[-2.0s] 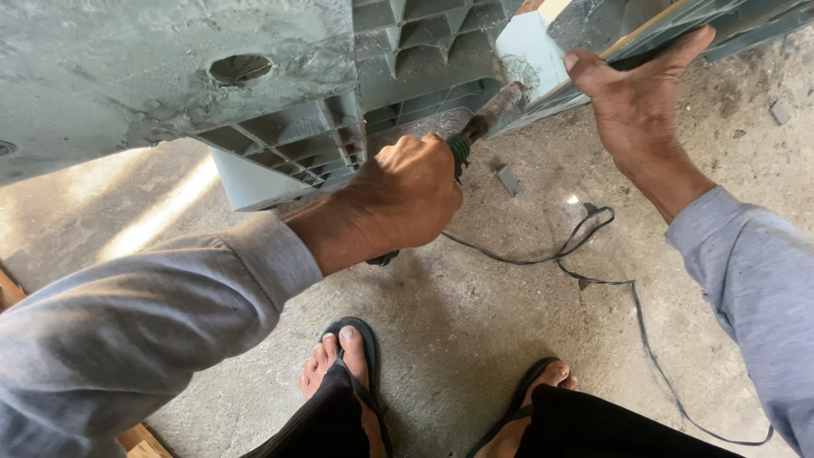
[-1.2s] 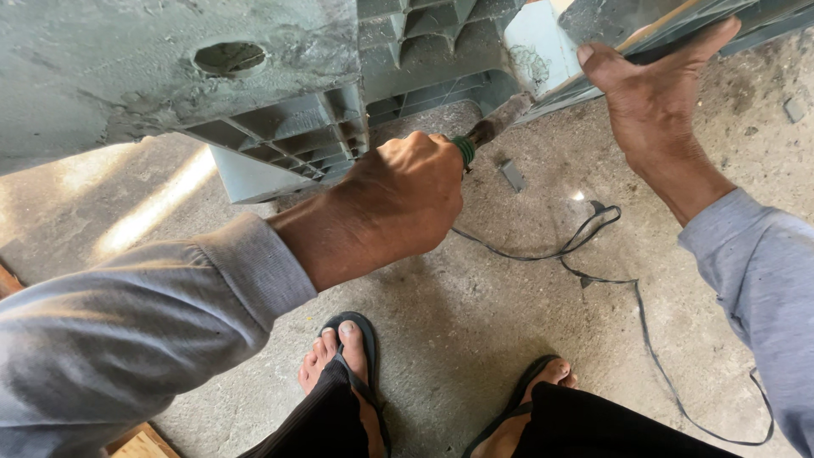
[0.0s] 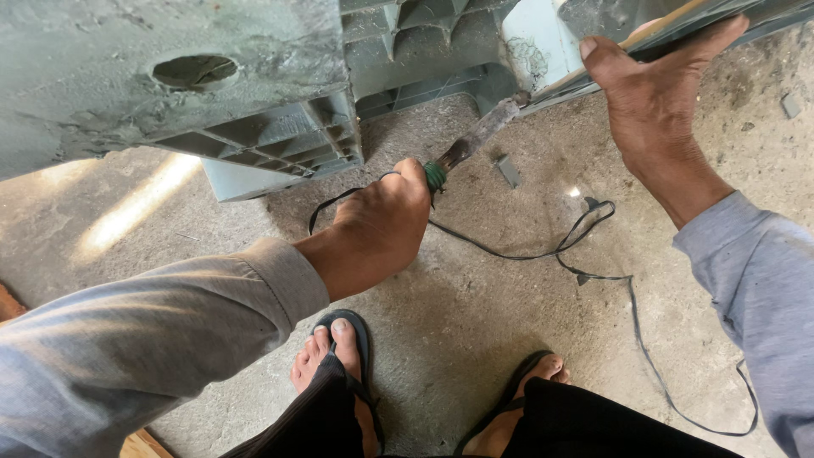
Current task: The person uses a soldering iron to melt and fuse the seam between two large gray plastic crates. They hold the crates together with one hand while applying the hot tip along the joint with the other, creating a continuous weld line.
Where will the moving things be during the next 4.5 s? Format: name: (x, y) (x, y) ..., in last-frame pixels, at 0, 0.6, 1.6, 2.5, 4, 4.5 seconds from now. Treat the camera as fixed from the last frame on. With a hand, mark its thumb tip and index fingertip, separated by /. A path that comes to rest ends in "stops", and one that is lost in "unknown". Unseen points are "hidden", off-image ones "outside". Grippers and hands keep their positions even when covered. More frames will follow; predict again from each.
green and black corded soldering iron: (434, 174) (435, 175) (438, 185) (420, 191) (432, 199) (432, 199)
left hand: (405, 222)/(394, 195) (411, 211)/(404, 192) (437, 215)/(421, 203) (418, 221)/(404, 226) (435, 230)/(426, 230) (436, 230)/(425, 229)
right hand: (605, 80)/(741, 20) (605, 79)/(743, 28) (598, 71)/(714, 22) (596, 68)/(732, 20) (593, 52)/(611, 63) (601, 57)/(605, 69)

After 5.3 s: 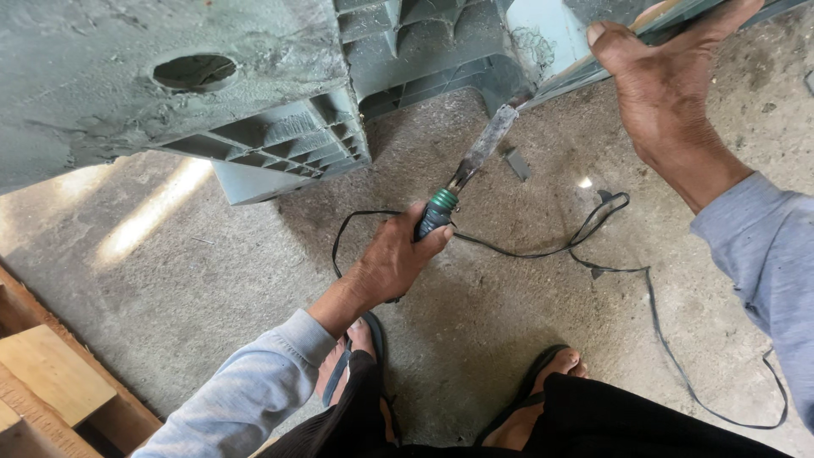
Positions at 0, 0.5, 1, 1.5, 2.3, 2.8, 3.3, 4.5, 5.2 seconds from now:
green and black corded soldering iron: (444, 200) (446, 198) (444, 200) (435, 182) (434, 164) (439, 153) (445, 154) (468, 158) (502, 88)
left hand: (451, 229)/(436, 234) (449, 229)/(434, 236) (449, 229)/(435, 235) (432, 216)/(423, 220) (434, 193)/(416, 192) (431, 189)/(409, 189) (430, 171)/(437, 187) (456, 184)/(426, 203) (465, 165)/(453, 157)
right hand: (618, 65)/outside (617, 64)/outside (619, 65)/(756, 2) (619, 48)/outside (609, 46)/outside (611, 42)/outside (606, 38)/outside (605, 47)/outside (598, 38)/outside

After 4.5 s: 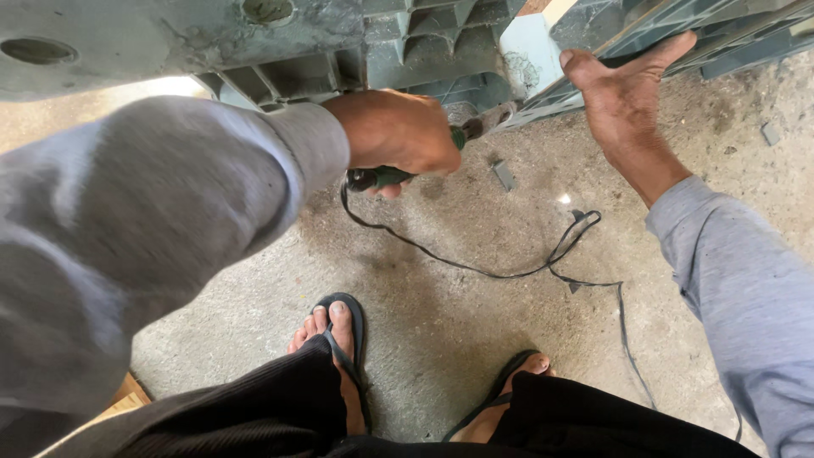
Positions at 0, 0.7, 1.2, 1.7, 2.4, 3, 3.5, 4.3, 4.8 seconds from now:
green and black corded soldering iron: (454, 140) (490, 84) hidden hidden hidden hidden hidden hidden hidden
left hand: (442, 162)/(413, 178) (451, 149)/(442, 141) (466, 111)/(456, 85) (444, 115)/(426, 100) (451, 108)/(435, 94) (417, 110)/(418, 99) (420, 124)/(425, 104) (451, 125)/(450, 98) (505, 125)/(496, 98)
right hand: (581, 76)/(694, 43) (576, 67)/(697, 34) (578, 55)/(714, 21) (575, 65)/(701, 11) (581, 63)/(709, 8) (586, 62)/(713, 11) (588, 66)/(719, 14) (578, 60)/(717, 6) (593, 45)/(713, 7)

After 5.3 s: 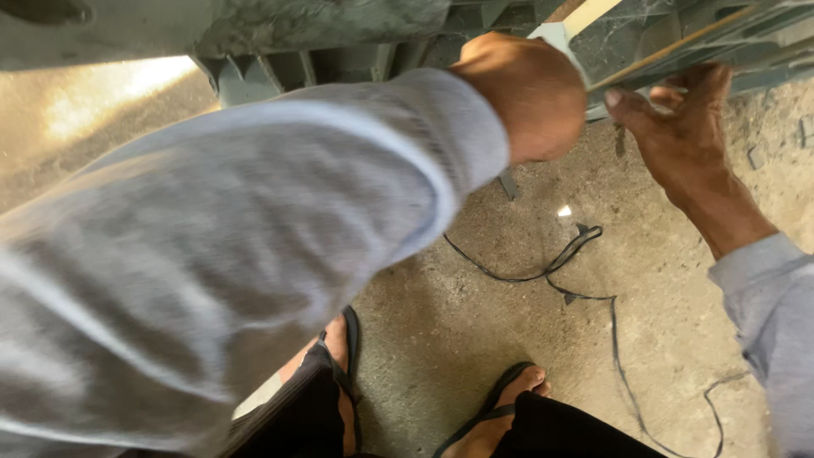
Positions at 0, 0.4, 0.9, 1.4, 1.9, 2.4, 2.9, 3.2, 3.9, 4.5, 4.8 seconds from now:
green and black corded soldering iron: hidden hidden (534, 146) (538, 166) (556, 136) (603, 90) (607, 78) (606, 76) (606, 78) (607, 88) (602, 110)
left hand: (500, 164)/(509, 129) (557, 146)/(558, 114) (546, 186)/(533, 103) (553, 188)/(543, 153) (565, 156)/(545, 126) (635, 106)/(623, 70) (642, 92)/(634, 56) (628, 91)/(621, 60) (628, 93)/(624, 62) (634, 104)/(629, 76) (625, 127)/(619, 104)
right hand: (607, 106)/(683, 53) (541, 185)/(572, 154) (527, 150)/(557, 102) (524, 173)/(555, 139) (537, 144)/(577, 112) (554, 104)/(606, 76) (548, 95)/(607, 67) (541, 98)/(613, 62) (543, 100)/(615, 65) (549, 107)/(612, 86) (550, 121)/(608, 102)

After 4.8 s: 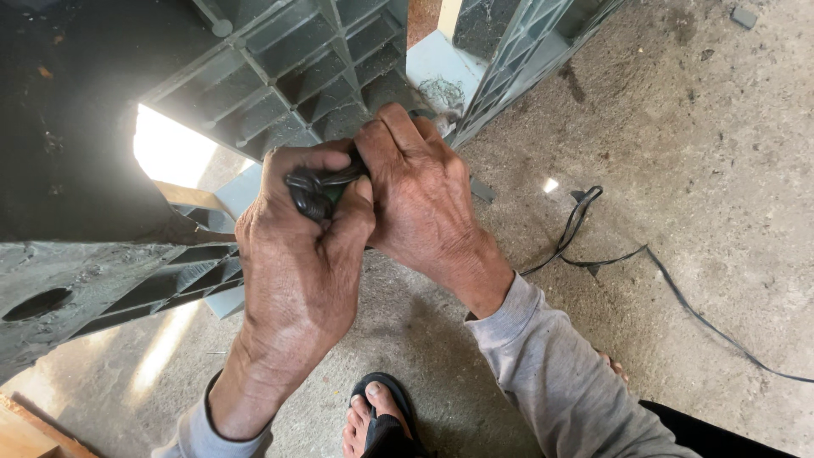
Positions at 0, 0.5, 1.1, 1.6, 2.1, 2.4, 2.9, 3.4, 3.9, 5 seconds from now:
green and black corded soldering iron: (350, 169) (339, 195) (342, 196) (343, 196) (365, 260) (375, 267) (372, 262) (383, 222) (366, 155) (364, 152)
left hand: (359, 188)/(339, 171) (354, 214)/(331, 188) (355, 218)/(330, 191) (354, 216)/(331, 187) (368, 296)/(342, 266) (378, 328)/(347, 304) (384, 312)/(352, 282) (390, 249)/(363, 221) (374, 176)/(349, 146) (375, 171)/(347, 142)
right hand: (338, 191)/(363, 147) (330, 207)/(356, 167) (326, 209)/(353, 171) (327, 208)/(356, 171) (343, 236)/(357, 217) (352, 286)/(352, 250) (358, 274)/(353, 233) (370, 203)/(381, 199) (355, 159)/(364, 135) (340, 159)/(353, 127)

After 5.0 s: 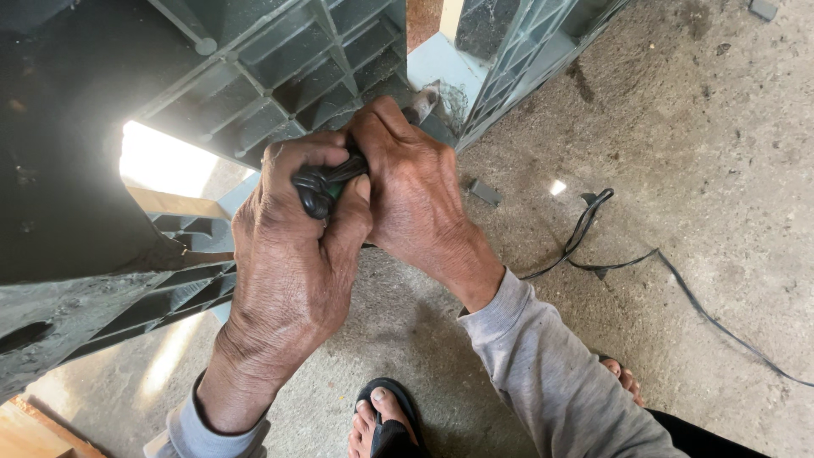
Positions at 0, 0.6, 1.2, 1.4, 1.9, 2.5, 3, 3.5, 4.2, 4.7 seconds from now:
green and black corded soldering iron: (354, 164) (348, 165) (346, 171) (341, 177) (341, 189) (346, 185) (351, 176) (364, 179) (357, 213) (356, 221)
left hand: (363, 185)/(333, 157) (361, 186)/(330, 160) (360, 187)/(329, 165) (351, 192)/(320, 174) (354, 208)/(322, 194) (361, 198)/(332, 180) (365, 191)/(335, 173) (374, 201)/(345, 169) (368, 237)/(345, 208) (364, 250)/(342, 217)
right hand: (331, 171)/(342, 138) (331, 176)/(343, 145) (335, 179)/(347, 144) (329, 197)/(346, 155) (337, 204)/(346, 166) (338, 197)/(352, 158) (343, 190)/(356, 161) (349, 180)/(363, 156) (338, 218)/(361, 192) (333, 224)/(358, 197)

